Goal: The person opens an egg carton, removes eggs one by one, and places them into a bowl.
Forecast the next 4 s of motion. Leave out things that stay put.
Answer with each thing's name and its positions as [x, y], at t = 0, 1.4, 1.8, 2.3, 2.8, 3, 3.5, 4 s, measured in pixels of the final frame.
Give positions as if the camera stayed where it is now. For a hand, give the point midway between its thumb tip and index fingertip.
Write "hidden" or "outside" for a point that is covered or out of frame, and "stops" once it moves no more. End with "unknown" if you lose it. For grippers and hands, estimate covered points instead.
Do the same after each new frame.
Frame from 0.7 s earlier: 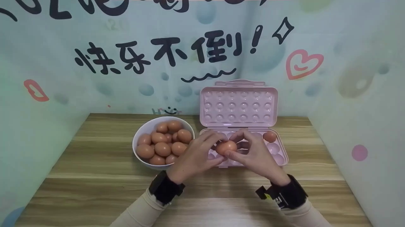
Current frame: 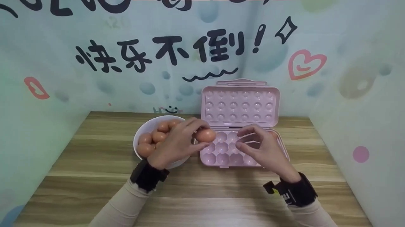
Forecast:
brown egg: [206, 136] [173, 139] [173, 140] hidden hidden hidden [174, 139] [174, 139]
left hand: [208, 131] [180, 132] [179, 131] [186, 126] [198, 131] [202, 134] [205, 139] [207, 141]
right hand: [237, 136] [262, 121] [264, 121] [266, 125] [265, 128] [265, 130] [266, 135] [269, 138]

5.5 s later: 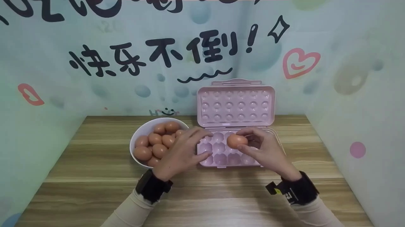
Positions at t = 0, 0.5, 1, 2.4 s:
brown egg: [237, 141] [225, 150] [217, 148] hidden
left hand: [212, 139] [222, 146] [217, 143] unknown
right hand: [236, 137] [225, 145] [228, 145] unknown

